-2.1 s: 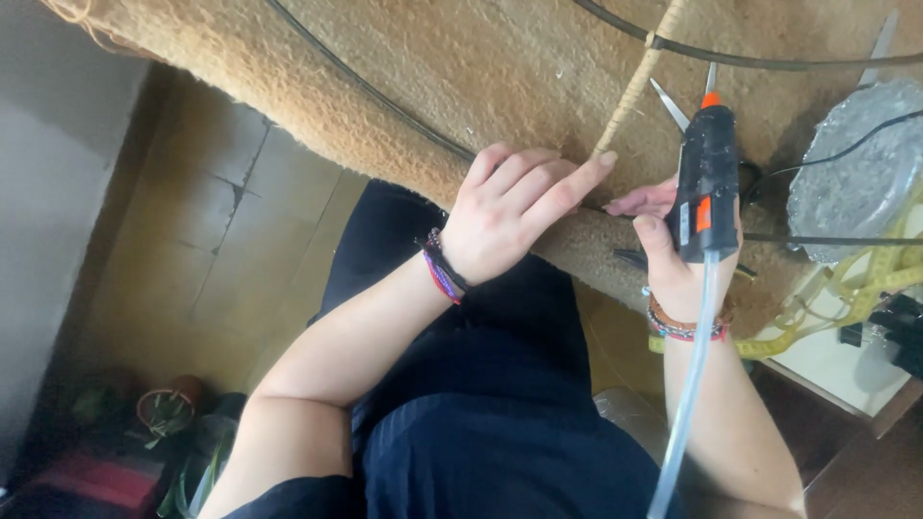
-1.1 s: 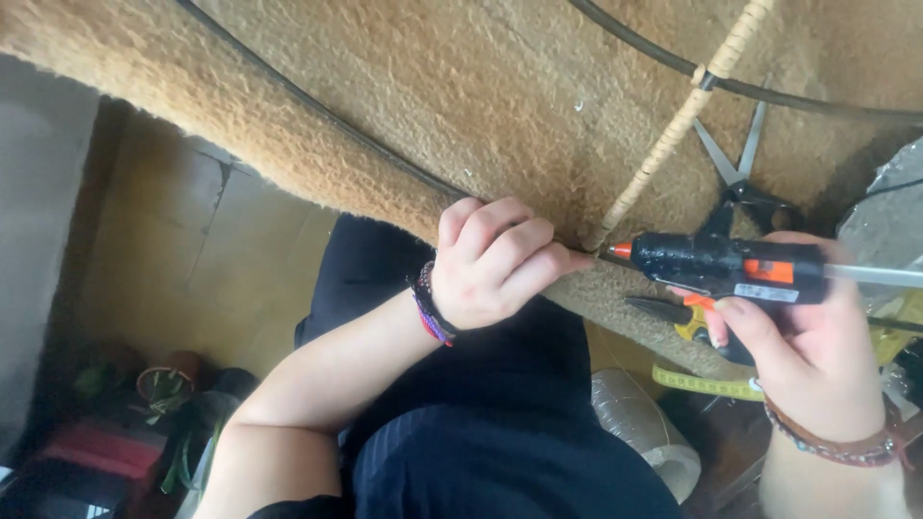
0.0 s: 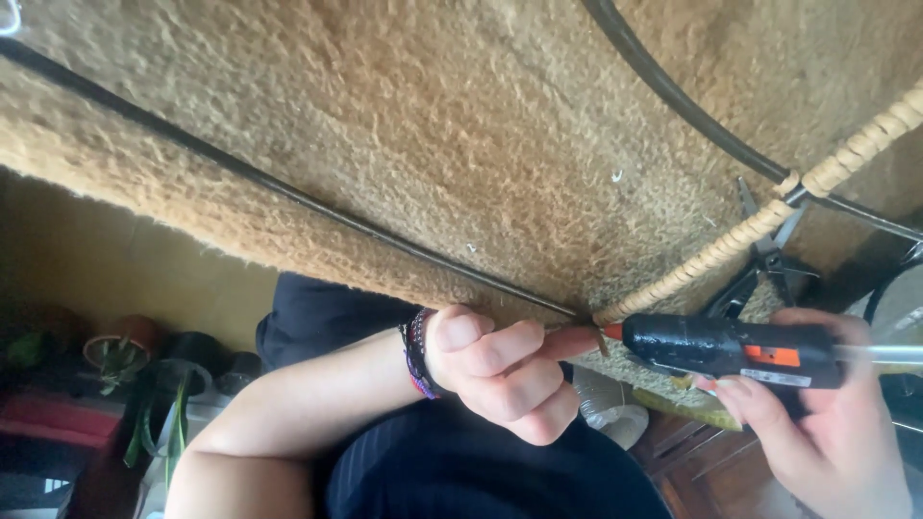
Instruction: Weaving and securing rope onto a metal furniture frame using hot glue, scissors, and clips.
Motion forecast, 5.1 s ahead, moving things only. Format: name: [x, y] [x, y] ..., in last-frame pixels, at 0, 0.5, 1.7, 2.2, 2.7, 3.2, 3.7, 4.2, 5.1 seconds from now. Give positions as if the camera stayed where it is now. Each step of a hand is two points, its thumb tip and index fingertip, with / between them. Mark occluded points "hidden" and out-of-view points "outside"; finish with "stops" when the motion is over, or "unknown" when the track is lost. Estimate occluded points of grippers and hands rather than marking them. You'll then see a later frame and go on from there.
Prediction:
black and orange hot glue gun: [733, 350] [733, 355] [743, 372] [735, 369] [812, 493] [877, 416] [900, 341] stops
left hand: [585, 315]/[569, 389] [582, 308]/[567, 385] [577, 322]/[559, 375] [580, 325]/[558, 365] [618, 375]/[573, 361] [636, 359]/[579, 368] [651, 388]/[601, 367] [640, 354]/[608, 337] [658, 354]/[624, 341]
right hand: [733, 386]/[778, 326] [734, 393]/[780, 331] [740, 407]/[788, 343] [734, 402]/[765, 358] outside [877, 473]/[920, 467] [706, 463]/[715, 441] [620, 402]/[628, 375] [616, 395]/[631, 370]

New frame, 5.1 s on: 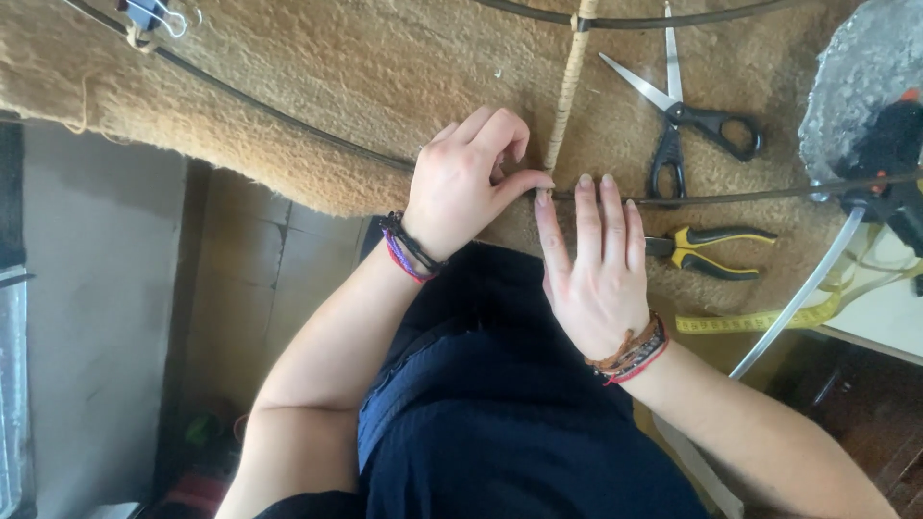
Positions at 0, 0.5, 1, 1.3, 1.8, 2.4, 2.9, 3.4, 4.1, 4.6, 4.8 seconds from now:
left hand: [556, 175]/[513, 160] [554, 169]/[510, 150] [550, 173]/[508, 148] [552, 171]/[511, 147] [489, 168]/[473, 172] [415, 211]/[426, 251] [498, 191]/[489, 209] [496, 185]/[512, 114] [562, 179]/[537, 155] stops
right hand: [559, 239]/[540, 193] [565, 255]/[539, 195] [569, 238]/[543, 197] [566, 242]/[544, 202] [567, 245]/[537, 205] [564, 250]/[534, 211] [565, 252]/[537, 213] [558, 250]/[538, 209] [558, 244]/[540, 206] [560, 244]/[546, 206] [567, 245]/[554, 204]

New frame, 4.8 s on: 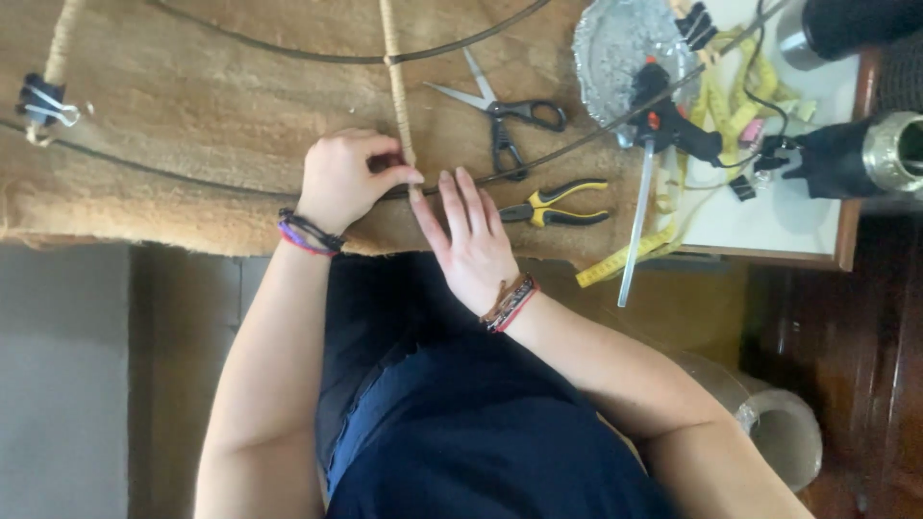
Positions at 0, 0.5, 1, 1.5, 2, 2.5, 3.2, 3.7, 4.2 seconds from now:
black binder clip: [741, 187] [741, 187] [610, 181] [441, 172] [419, 164] [410, 169] [415, 162] [402, 169] [398, 172]
left hand: [425, 177]/[400, 163] [423, 175]/[406, 163] [424, 173]/[405, 157] [416, 176]/[397, 161] [399, 135]/[397, 130] [402, 137]/[400, 131] [418, 199]/[399, 133] stops
right hand: [441, 226]/[413, 192] [743, 199]/[768, 178] [737, 202]/[736, 210] [464, 182]/[455, 145] [441, 163]/[435, 146] [435, 166]/[430, 153] [447, 156]/[441, 145] [438, 164]/[432, 156] [436, 167]/[425, 158]

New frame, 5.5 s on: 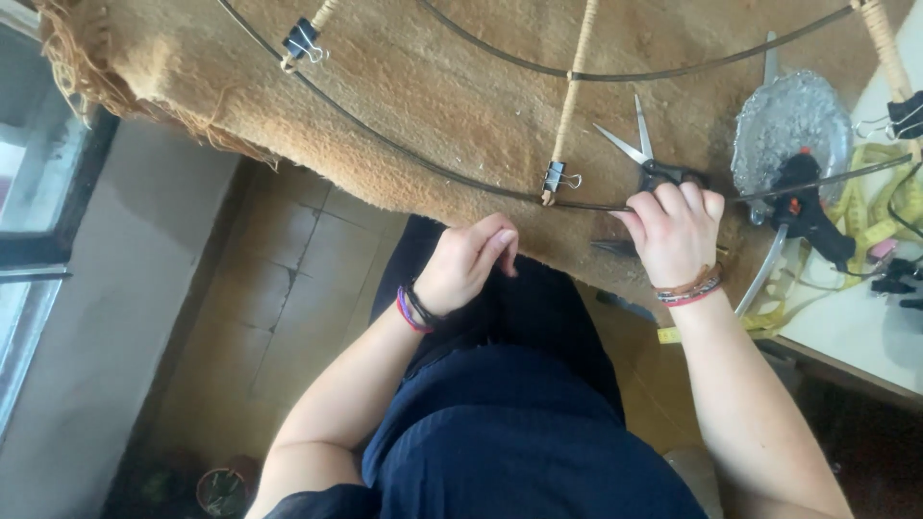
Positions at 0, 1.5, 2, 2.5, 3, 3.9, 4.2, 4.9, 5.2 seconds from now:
black-handled scissors: [649, 166] [649, 166] [649, 166] [649, 166] [649, 166] [649, 166] [648, 162] [656, 224] [612, 220]
black binder clip: [906, 115] [906, 115] [706, 167] [572, 202] [721, 238] [872, 297] stops
round metal frame with rope-wrapped spokes: [574, 75] [604, 109] stops
left hand: [514, 228]/[521, 250] [286, 27]/[294, 38] [474, 184]/[485, 167] [565, 223]/[553, 219] [568, 227]/[559, 221] [570, 221]/[559, 212] [568, 221]/[550, 213] [561, 220]/[560, 200] [561, 222]/[558, 205]
right hand: [618, 209]/[635, 205] [406, 166]/[394, 122] [531, 184]/[521, 162] [550, 214]/[548, 188] [707, 251]/[756, 206] [694, 233]/[709, 206] [654, 215]/[685, 167] [658, 271]/[671, 229] [612, 264]/[632, 227]

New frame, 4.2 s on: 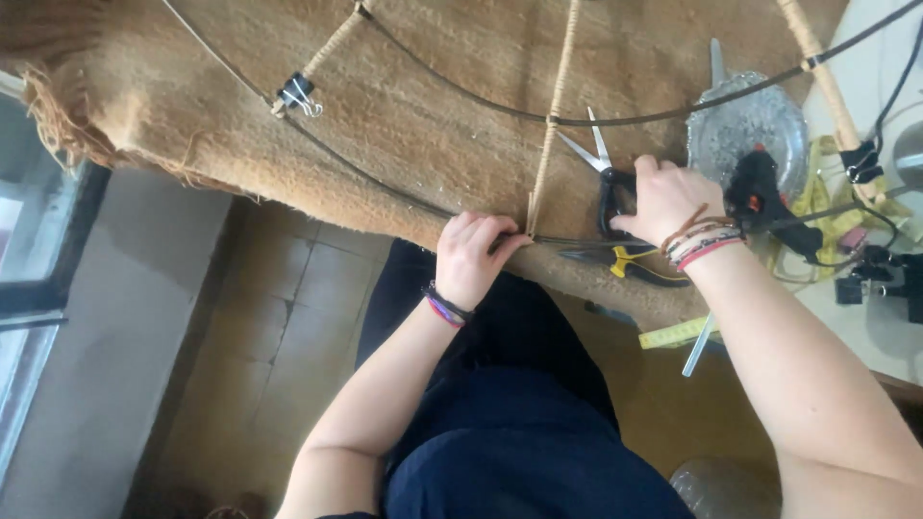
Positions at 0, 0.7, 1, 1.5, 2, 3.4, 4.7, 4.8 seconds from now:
black-handled scissors: [610, 174] [616, 233] [574, 232] [557, 230] [670, 191] [611, 145] stops
yellow and black pliers: [622, 259] [622, 259] [622, 259] [622, 259] [622, 259] [631, 248] [575, 238] [576, 237]
left hand: [530, 237]/[511, 230] [523, 236]/[519, 217] [524, 238]/[518, 221] [523, 237]/[516, 225] [526, 238]/[508, 215] [530, 241]/[507, 211] [525, 238]/[524, 217] [526, 238]/[525, 218]
right hand: [620, 225]/[645, 176] [620, 279]/[632, 238] [577, 276]/[595, 238] [563, 265]/[579, 231] [694, 226]/[690, 182] [667, 256]/[658, 242] [614, 237]/[614, 230] [616, 239]/[615, 230]

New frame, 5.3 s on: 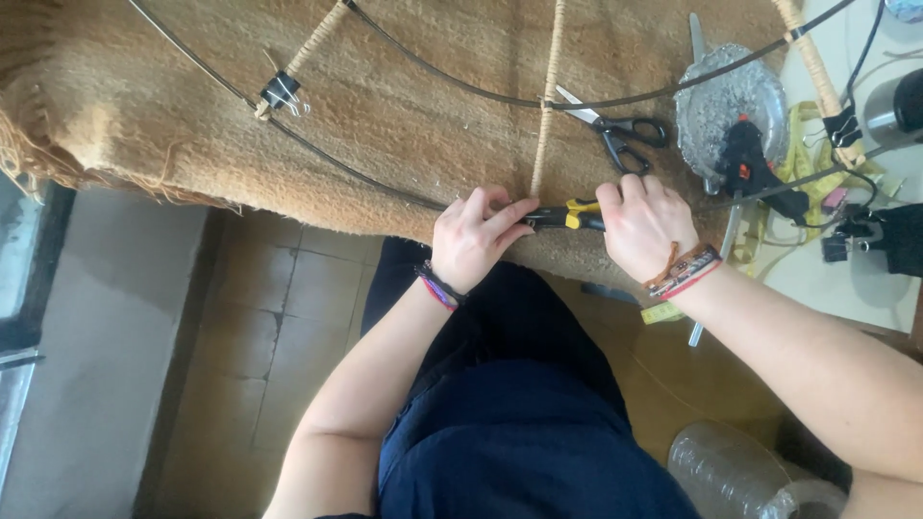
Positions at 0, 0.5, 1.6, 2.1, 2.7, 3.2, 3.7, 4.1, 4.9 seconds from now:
black and orange hot glue gun: [750, 164] [750, 164] [750, 164] [789, 160] [857, 233] [679, 200] [602, 190] [596, 198] [607, 210]
yellow and black pliers: [577, 215] [575, 207] [652, 228] [652, 228] [652, 228] [652, 228] hidden hidden hidden
left hand: [531, 224]/[532, 202] [535, 225]/[525, 178] [535, 220]/[518, 214] [533, 217]/[518, 211] [539, 219]/[519, 211] [533, 211]/[533, 196] [521, 196]/[529, 206] [514, 196]/[531, 202] [509, 184]/[503, 209]
right hand: [614, 209]/[615, 203] [615, 205]/[614, 197] [735, 226]/[738, 211] [826, 183]/[836, 165] [845, 255]/[909, 270] [688, 227]/[669, 245] [622, 222]/[646, 248] [616, 225]/[610, 232] [629, 239]/[627, 252]

